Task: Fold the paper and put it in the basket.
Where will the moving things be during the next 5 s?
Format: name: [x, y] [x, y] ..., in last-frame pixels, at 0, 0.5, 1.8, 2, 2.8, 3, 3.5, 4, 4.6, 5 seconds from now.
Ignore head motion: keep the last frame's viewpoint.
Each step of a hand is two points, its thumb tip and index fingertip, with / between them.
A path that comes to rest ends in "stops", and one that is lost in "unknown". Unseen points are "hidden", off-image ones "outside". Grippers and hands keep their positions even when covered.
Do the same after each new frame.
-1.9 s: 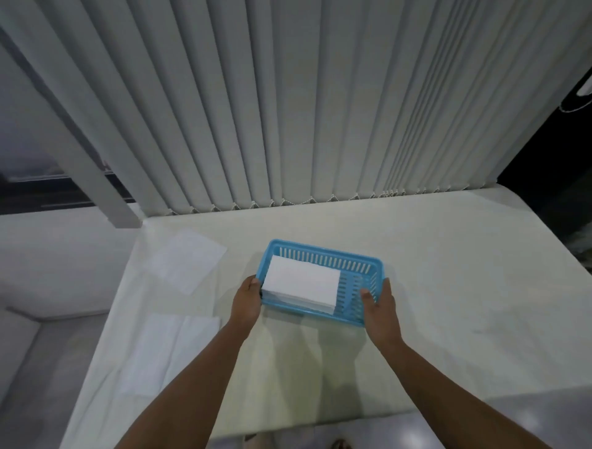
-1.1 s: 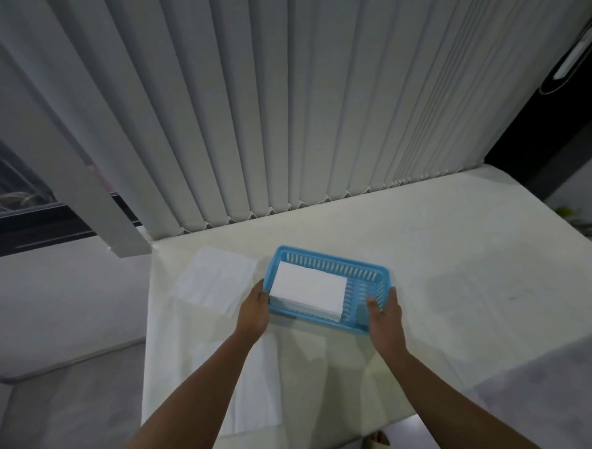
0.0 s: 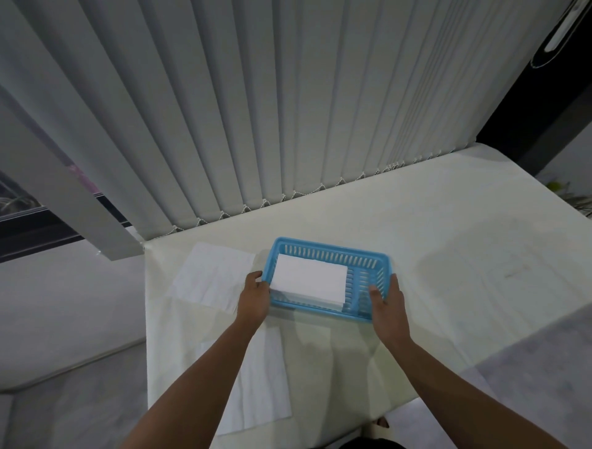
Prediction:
white paper napkin: [253, 380] [253, 380] [253, 380] [253, 380] [243, 387] [237, 388] [213, 399] [223, 412] [225, 412] [229, 386]
left hand: [261, 282]/[262, 271] [274, 291]/[267, 275] [259, 290]/[256, 266] [240, 306]/[233, 284] [216, 401]/[194, 394] [195, 398]/[192, 388] [182, 370]/[178, 358] [206, 428]/[208, 414] [201, 396]/[196, 396] [203, 386]/[200, 388]
right hand: [368, 281]/[386, 275] [348, 297]/[350, 304] [366, 295]/[371, 287] [339, 287]/[340, 276] [243, 341]/[232, 333] [227, 344]/[209, 322] [214, 331]/[212, 336] [251, 384]/[249, 388] [248, 390]/[239, 354] [256, 359]/[262, 363]

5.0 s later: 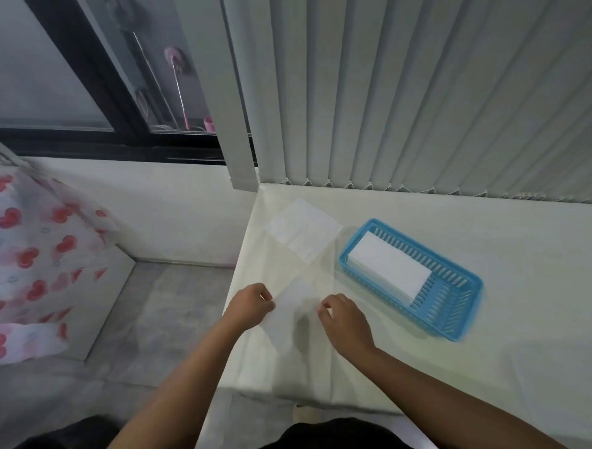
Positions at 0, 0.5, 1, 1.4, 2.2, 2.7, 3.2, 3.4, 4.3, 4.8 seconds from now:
white paper napkin: [292, 312] [335, 294] [381, 255] [395, 261] [390, 259] [390, 259] [391, 258] [382, 254] stops
left hand: [272, 303]/[270, 303] [323, 301]/[325, 295] [345, 241]/[347, 246] [356, 233]/[363, 238] [348, 239]/[357, 240] [349, 243]/[356, 239] [347, 244]/[356, 237] [354, 249]/[364, 238] [282, 231]/[272, 219] [272, 220]/[279, 215]
right hand: [320, 304]/[322, 311] [345, 314]/[343, 320] [401, 281]/[399, 287] [429, 286]/[428, 290] [421, 281]/[419, 284] [423, 285]/[420, 287] [425, 284]/[425, 279] [403, 283]/[409, 271] [331, 218]/[328, 208] [309, 208]/[300, 191]

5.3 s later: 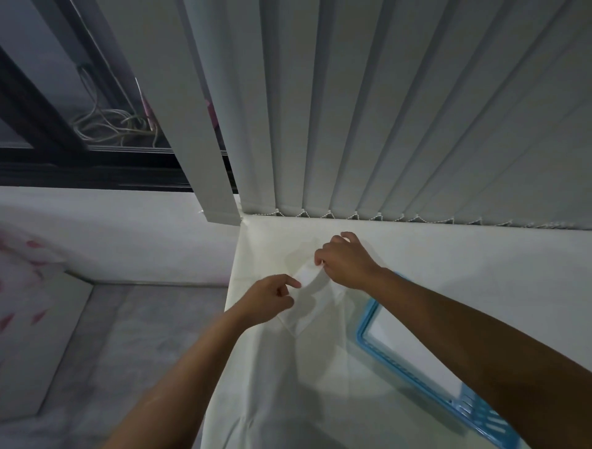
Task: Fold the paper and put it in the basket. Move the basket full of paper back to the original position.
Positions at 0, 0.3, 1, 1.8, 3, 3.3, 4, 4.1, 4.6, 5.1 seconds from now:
blue plastic basket: [439, 361] [439, 361] [439, 361] [439, 361] [439, 361] [439, 361] [439, 361] [439, 361] [440, 351] [543, 326]
white paper napkin: [308, 296] [308, 298] [304, 295] [342, 303] [418, 334] [414, 332] [407, 331] stops
left hand: [289, 298]/[300, 288] [281, 286]/[282, 280] [293, 290]/[288, 291] [318, 289]/[323, 290] [370, 312]/[373, 303] [373, 316]/[373, 304] [400, 339]/[392, 294] [405, 343]/[391, 292] [390, 289]/[390, 293] [488, 276]/[476, 276]
right hand: [330, 260]/[318, 262] [347, 287]/[328, 287] [336, 284]/[325, 277] [369, 325]/[382, 344] [467, 367]/[471, 378] [465, 365]/[471, 362] [430, 367]/[449, 333] [431, 366]/[453, 332] [500, 371]/[531, 374] outside

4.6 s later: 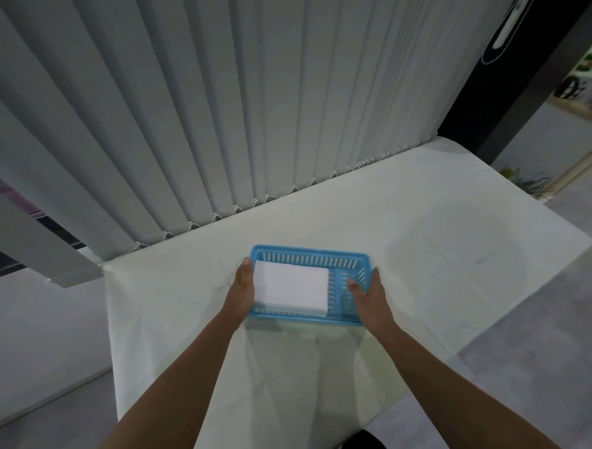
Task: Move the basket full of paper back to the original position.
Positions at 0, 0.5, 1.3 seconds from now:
blue plastic basket: [310, 285] [364, 232] [427, 166]
left hand: [248, 258]/[259, 262] [312, 214]/[314, 219] [402, 156]/[399, 165]
right hand: [346, 275]/[372, 267] [404, 222]/[419, 215] [455, 143]/[453, 142]

